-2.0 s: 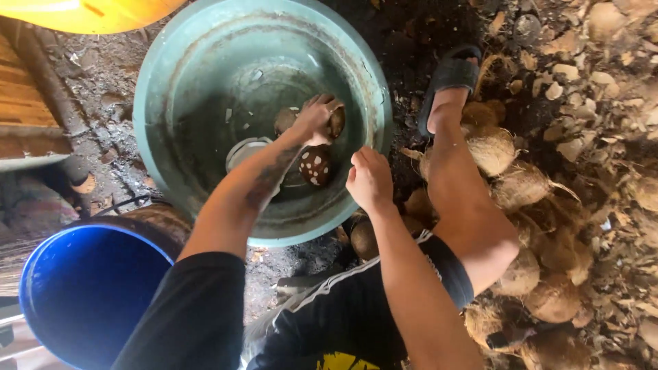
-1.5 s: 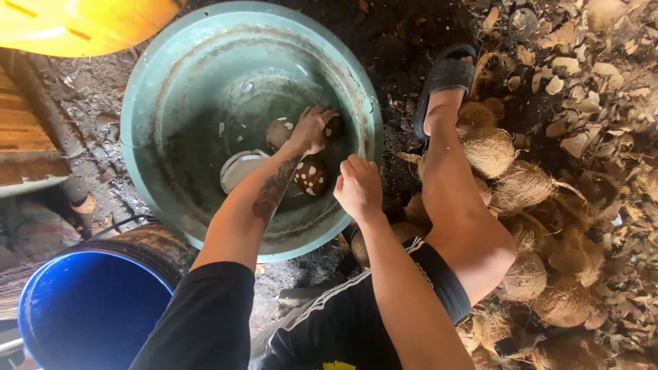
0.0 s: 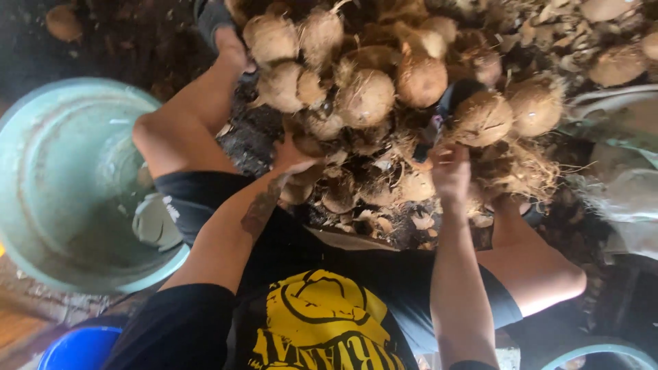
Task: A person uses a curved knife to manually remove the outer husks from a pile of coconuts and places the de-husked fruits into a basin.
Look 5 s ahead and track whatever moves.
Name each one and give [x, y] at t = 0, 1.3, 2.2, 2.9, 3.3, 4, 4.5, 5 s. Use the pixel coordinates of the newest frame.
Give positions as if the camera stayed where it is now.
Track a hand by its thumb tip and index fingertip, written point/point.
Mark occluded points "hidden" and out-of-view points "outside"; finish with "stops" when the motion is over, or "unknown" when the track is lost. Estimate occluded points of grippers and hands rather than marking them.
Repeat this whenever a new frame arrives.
fibrous brown coconut: [305, 152] [340, 177] [331, 161] [321, 140] [321, 141] [318, 130] [327, 153] [327, 172]
curved knife with pink and black handle: [440, 118] [414, 158] [484, 194] [489, 284] [370, 199] [427, 158] [459, 97] [451, 109]
left hand: [326, 170]/[290, 135] [306, 117]/[342, 146] [297, 123]/[323, 120] [287, 118]/[305, 116] [284, 119]/[306, 119] [278, 108]/[305, 107] [283, 149]/[301, 116] [321, 146]/[342, 149]
right hand: [430, 152]/[442, 146] [383, 196]/[390, 171] [394, 222]/[402, 232] [370, 260]/[376, 266] [354, 238]/[351, 253] [408, 187]/[400, 188] [436, 122]/[451, 122] [324, 134]/[318, 122]

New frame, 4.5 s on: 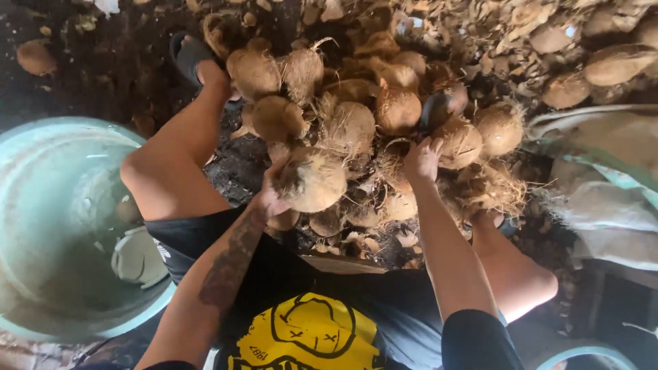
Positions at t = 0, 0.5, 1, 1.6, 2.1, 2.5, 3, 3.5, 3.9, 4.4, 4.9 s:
fibrous brown coconut: [311, 180] [314, 200] [310, 192] [342, 210] [333, 213] [332, 216] [348, 215] [329, 204] [338, 205] [336, 207] [360, 246]
curved knife with pink and black handle: [431, 121] [426, 138] stops
left hand: [269, 178]/[284, 144] [307, 174]/[327, 176] [312, 159]/[334, 168] [316, 193]/[341, 181] [340, 215]/[352, 186] [330, 208]/[345, 181] [328, 200]/[337, 185] [305, 174]/[328, 177] [314, 171]/[339, 174] [318, 170]/[345, 174] [382, 230]/[387, 212]
right hand: [412, 144]/[425, 143] [311, 166]/[303, 153] [387, 139]/[352, 170] [499, 121]/[443, 140] [338, 184]/[341, 172] [413, 166]/[401, 173] [441, 142]/[426, 146] [553, 173]/[545, 179] [456, 175]/[477, 169] [381, 199]/[372, 213] [478, 145]/[453, 195]

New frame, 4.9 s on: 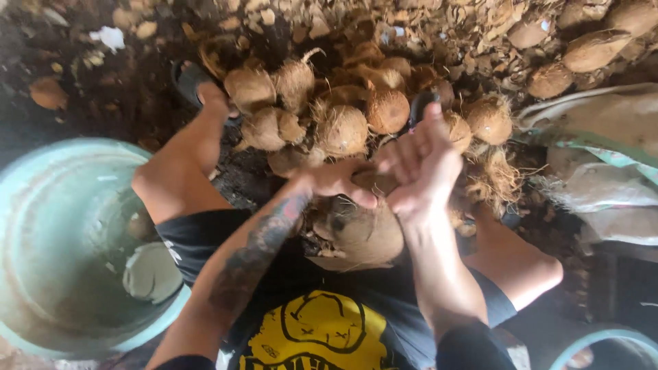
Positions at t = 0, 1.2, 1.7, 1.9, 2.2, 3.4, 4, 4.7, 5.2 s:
fibrous brown coconut: [357, 226] [330, 194] [330, 199] [330, 190] [328, 195] [331, 213] [329, 223] [338, 212] [333, 220]
left hand: [375, 207]/[380, 192] [316, 155]/[335, 169] [312, 171]/[310, 171] [310, 165]/[322, 170] [307, 170]/[324, 177] [311, 210]/[326, 190] [306, 238]/[324, 194] [326, 196]/[337, 171] [326, 208]/[340, 184]
right hand: [450, 104]/[432, 152] [428, 172]/[435, 162] [357, 193]/[357, 181] [331, 218]/[332, 196] [338, 201]/[320, 200] [559, 153]/[555, 153] [407, 171]/[402, 178] [381, 185]/[374, 186] [359, 210]/[356, 210]

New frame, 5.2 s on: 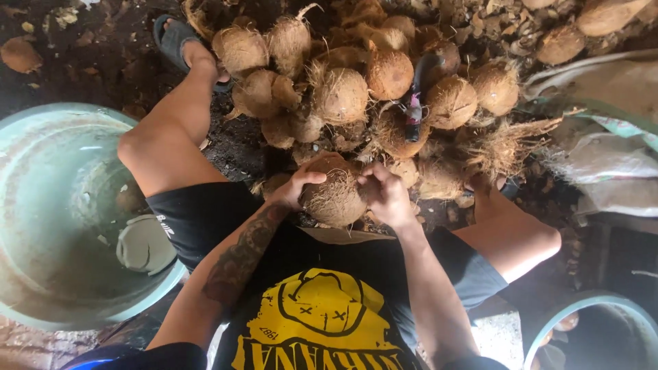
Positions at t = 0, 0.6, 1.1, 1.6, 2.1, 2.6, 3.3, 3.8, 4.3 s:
fibrous brown coconut: [333, 191] [333, 194] [340, 183] [340, 189] [340, 195] [338, 190] [340, 182] [333, 178] [324, 173]
left hand: [325, 178]/[339, 154] [330, 176]/[343, 155] [338, 158]/[347, 153] [343, 164]/[344, 151] [345, 174]/[350, 156] [341, 177]/[347, 155] [327, 208]/[318, 159] [330, 200]/[314, 159] [293, 137]/[328, 139]
right hand: [360, 179]/[358, 180] [356, 187]/[348, 182] [339, 191]/[338, 189] [435, 147]/[437, 153] [400, 150]/[398, 153] [391, 152]/[388, 157] [389, 149]/[389, 155] [359, 172]/[356, 172] [497, 131]/[497, 136]

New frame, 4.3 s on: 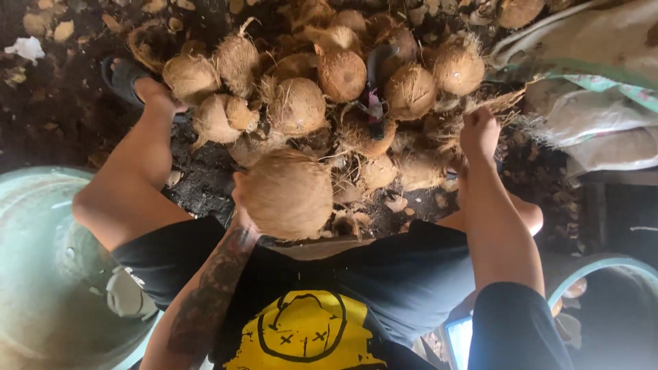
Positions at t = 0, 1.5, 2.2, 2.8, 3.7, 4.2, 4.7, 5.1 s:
fibrous brown coconut: [288, 194] [268, 161] [271, 166] [269, 161] [272, 161] [269, 166] [264, 161] [278, 158]
curved knife with pink and black handle: [373, 92] [311, 188] [302, 189] [339, 185] [345, 182] [334, 198] [320, 200] [309, 192]
left hand: [247, 164]/[286, 158] [237, 143]/[260, 141] [246, 151]/[259, 149] [226, 143]/[263, 137] [234, 150]/[262, 142] [223, 150]/[253, 137] [221, 152]/[251, 138] [242, 160]/[252, 153]
right hand: [466, 114]/[467, 118] [322, 239]/[323, 249] [307, 241]/[312, 241] [316, 243]/[317, 253] [317, 234]/[324, 229] [330, 233]/[332, 243] [314, 235]/[318, 248] [313, 246]/[317, 241]

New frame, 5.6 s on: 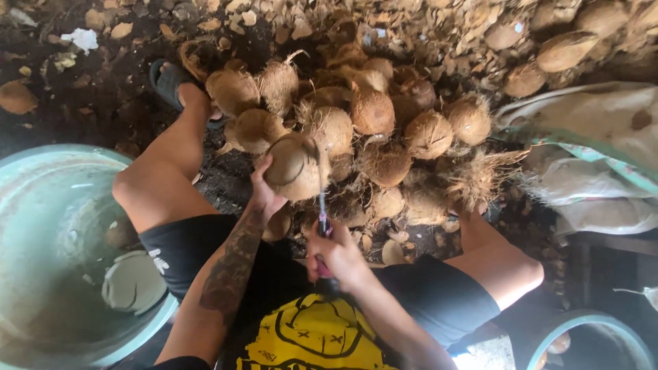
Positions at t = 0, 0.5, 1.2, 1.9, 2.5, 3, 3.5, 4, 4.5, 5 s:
curved knife with pink and black handle: [323, 200] [336, 196] [342, 208] [363, 204] [351, 211] [438, 325] [404, 189] [332, 209] [333, 201] [338, 201]
left hand: [274, 151]/[288, 144] [274, 147]/[286, 144] [285, 144]/[293, 142] [269, 147]/[297, 145] [271, 155]/[285, 152] [272, 158]/[292, 153] [260, 150]/[286, 148] [260, 153]/[288, 151] [265, 155]/[284, 152] [270, 156]/[290, 152]
right hand: [309, 248]/[314, 253] [336, 242]/[339, 245] [343, 248]/[343, 254] [352, 236]/[348, 244] [343, 246]/[342, 251] [359, 247]/[362, 256] [363, 242]/[362, 251] [341, 256]/[343, 254] [320, 255]/[323, 255] [339, 247]/[343, 254]

